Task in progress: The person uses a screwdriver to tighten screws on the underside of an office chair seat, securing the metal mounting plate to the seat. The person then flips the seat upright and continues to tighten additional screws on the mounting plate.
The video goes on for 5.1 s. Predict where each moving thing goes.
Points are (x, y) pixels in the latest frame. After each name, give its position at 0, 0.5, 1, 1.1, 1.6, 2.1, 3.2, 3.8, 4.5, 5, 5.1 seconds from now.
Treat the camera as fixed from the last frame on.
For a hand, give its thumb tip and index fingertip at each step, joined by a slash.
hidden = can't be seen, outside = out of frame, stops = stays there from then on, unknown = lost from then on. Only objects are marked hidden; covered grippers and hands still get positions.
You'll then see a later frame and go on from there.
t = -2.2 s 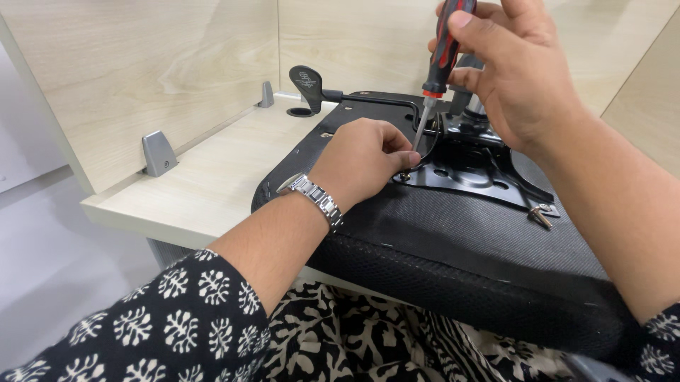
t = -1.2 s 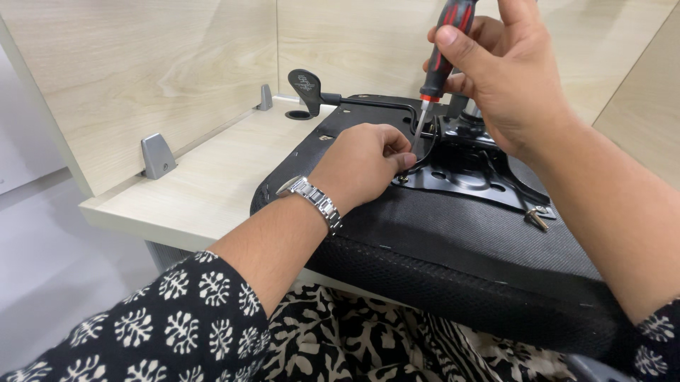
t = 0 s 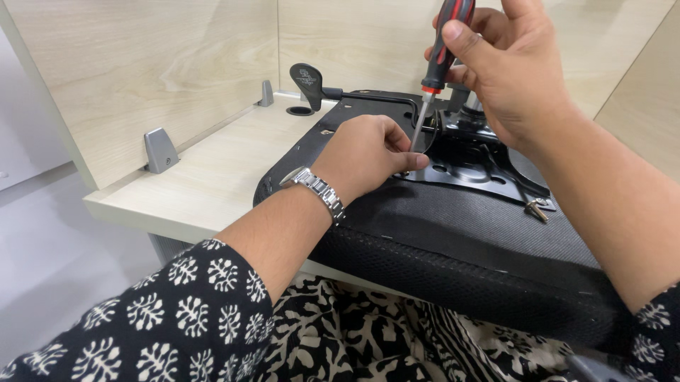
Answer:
red and black screwdriver: (437, 70) (433, 72) (436, 72) (436, 72) (439, 72) (431, 73) (484, 70) (491, 73) stops
metal screw: (404, 173) (403, 171) (404, 171) (404, 171) (403, 171) (403, 170) (412, 172) (418, 174) stops
left hand: (420, 163)/(403, 154) (413, 159)/(404, 153) (415, 153)/(407, 150) (417, 157)/(405, 152) (419, 158)/(403, 154) (416, 153)/(408, 150) (410, 168)/(409, 157) (420, 171)/(399, 167) stops
right hand: (446, 29)/outside (449, 27)/outside (435, 34)/outside (435, 37)/outside (432, 34)/outside (431, 33)/outside outside/(512, 6) outside outside outside outside

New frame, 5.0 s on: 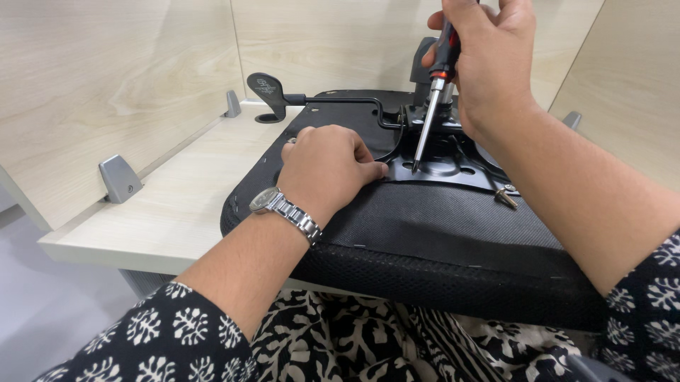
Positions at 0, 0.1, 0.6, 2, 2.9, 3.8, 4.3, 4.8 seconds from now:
red and black screwdriver: (441, 72) (441, 73) (442, 76) (440, 79) (500, 82) (502, 165) (558, 149) (540, 155)
black office chair seat with mounting plate: (430, 194) (430, 194) (430, 194) (430, 194) (430, 194) (430, 194) (428, 193) (414, 182)
metal screw: (382, 175) (383, 175) (385, 177) (382, 177) (366, 176) stops
left hand: (383, 171)/(365, 173) (383, 170)/(367, 172) (390, 174)/(367, 175) (380, 171)/(369, 172) (357, 158)/(363, 160) (364, 176)/(359, 164) (435, 207)/(375, 215) (358, 169)/(343, 186)
right hand: outside outside outside (448, 0)/outside (430, 39)/(443, 39) (506, 198)/(477, 168) (511, 158)/(509, 138) (488, 152)/(490, 150)

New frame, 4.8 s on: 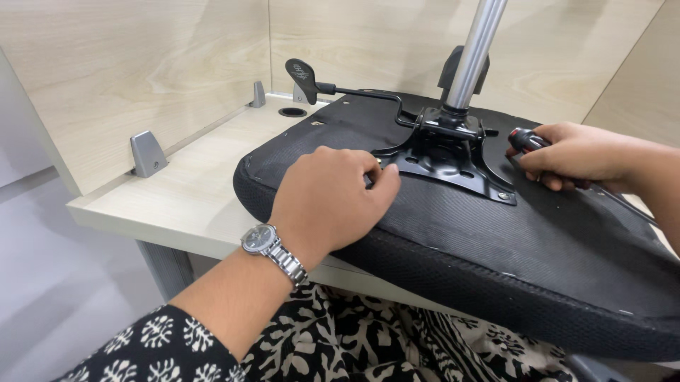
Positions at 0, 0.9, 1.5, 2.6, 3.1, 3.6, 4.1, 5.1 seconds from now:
red and black screwdriver: (574, 174) (505, 142) (522, 137) (525, 143) (533, 125) (588, 152) (581, 153) (602, 179)
black office chair seat with mounting plate: (438, 189) (448, 187) (446, 183) (422, 198) (419, 194) (422, 191) (418, 180) (414, 183)
left hand: (392, 169)/(374, 185) (483, 143)/(429, 103) (480, 151)/(431, 105) (432, 165)/(408, 104) (426, 164)/(392, 100) (447, 166)/(390, 106) (433, 161)/(394, 108) (454, 201)/(396, 146)
right hand: (519, 166)/(520, 164) (500, 169)/(518, 147) (511, 165)/(529, 156) (516, 169)/(533, 159) (524, 149)/(542, 141) (526, 137)/(559, 147) (527, 135)/(559, 146) (535, 160)/(573, 173)

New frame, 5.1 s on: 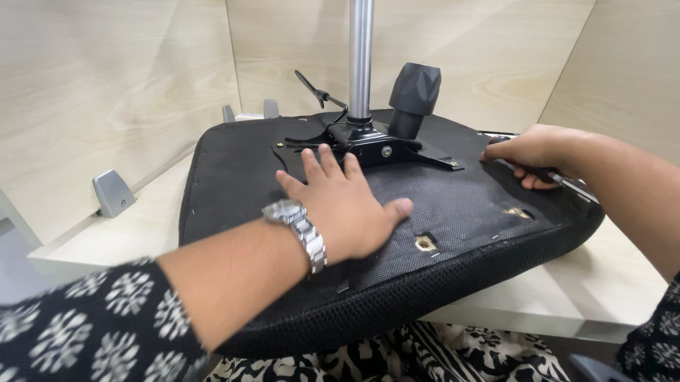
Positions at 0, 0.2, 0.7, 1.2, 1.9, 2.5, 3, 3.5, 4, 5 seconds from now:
red and black screwdriver: (544, 172) (544, 174) (533, 165) (541, 180) (540, 207) (464, 138) (466, 136) (454, 149) (454, 150) (461, 147)
black office chair seat with mounting plate: (377, 191) (378, 191) (374, 190) (362, 178) (346, 179) (356, 184) (357, 173) (354, 180) (365, 184) (370, 184)
left hand: (400, 207)/(344, 158) (453, 251)/(370, 190) (442, 297)/(381, 209) (348, 224)/(323, 219) (249, 160)/(244, 165) (338, 177)/(292, 173) (333, 179)/(294, 160) (307, 180)/(285, 159) (386, 129)/(329, 107) (420, 142)/(335, 82)
right hand: (483, 159)/(518, 169) (482, 160)/(516, 171) (475, 150)/(513, 163) (476, 166)/(514, 182) (465, 191)/(518, 210) (448, 157)/(480, 155) (450, 152)/(479, 153) (447, 166)/(474, 168) (450, 168)/(476, 168) (458, 162)/(485, 162)

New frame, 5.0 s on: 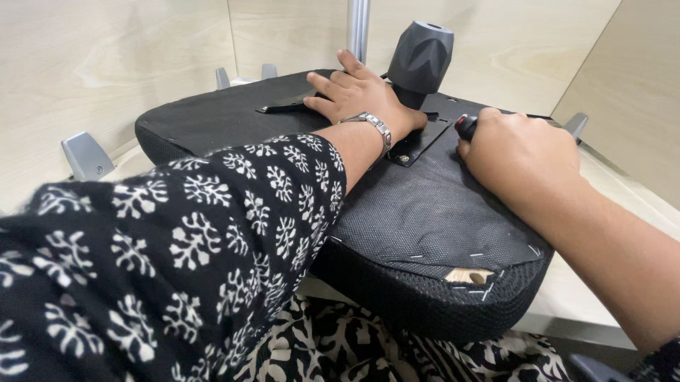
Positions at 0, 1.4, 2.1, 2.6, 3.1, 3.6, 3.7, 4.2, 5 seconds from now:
red and black screwdriver: (467, 127) (429, 122) (477, 126) (429, 106) (422, 110) (457, 159) (458, 161) (453, 168) (460, 166)
black office chair seat with mounting plate: (370, 164) (365, 177) (369, 175) (372, 175) (364, 172) (359, 177) (358, 177) (354, 171) (359, 176)
left hand: (423, 121)/(336, 52) (398, 135)/(326, 62) (407, 138)/(325, 60) (409, 129)/(323, 63) (397, 136)/(322, 67) (376, 148)/(322, 72) (374, 149)/(327, 72) (367, 143)/(349, 70) (379, 150)/(348, 104)
right hand: (463, 143)/(490, 145) (426, 148)/(443, 134) (437, 119)/(433, 126) (411, 122)/(432, 134) (404, 128)/(424, 136) (391, 144)/(421, 160) (389, 146)/(421, 161) (383, 148)/(416, 163) (391, 134)/(414, 156)

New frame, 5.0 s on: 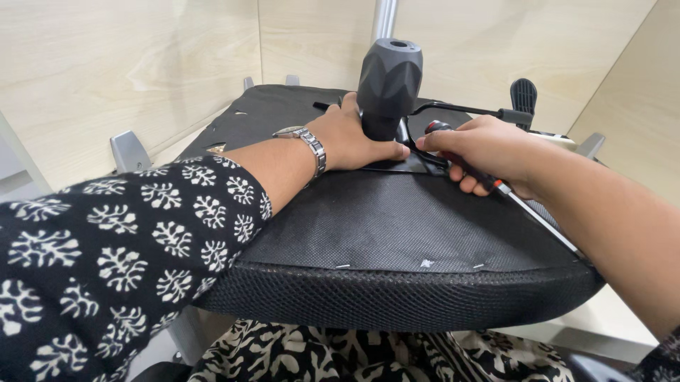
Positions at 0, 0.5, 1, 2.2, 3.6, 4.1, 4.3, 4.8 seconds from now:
red and black screwdriver: (491, 180) (498, 178) (494, 189) (516, 185) (523, 193) (522, 190) (517, 191) (529, 192)
left hand: (407, 158)/(379, 110) (410, 144)/(378, 104) (394, 162)/(364, 103) (384, 160)/(362, 102) (418, 180)/(415, 181) (422, 176)/(423, 175) (414, 182)/(418, 178) (418, 181)/(413, 176)
right hand: (421, 143)/(443, 167) (435, 133)/(444, 161) (422, 137)/(443, 167) (460, 148)/(449, 147) (460, 161)/(447, 161) (448, 162)/(448, 154) (448, 165)/(449, 151) (445, 165)/(449, 156)

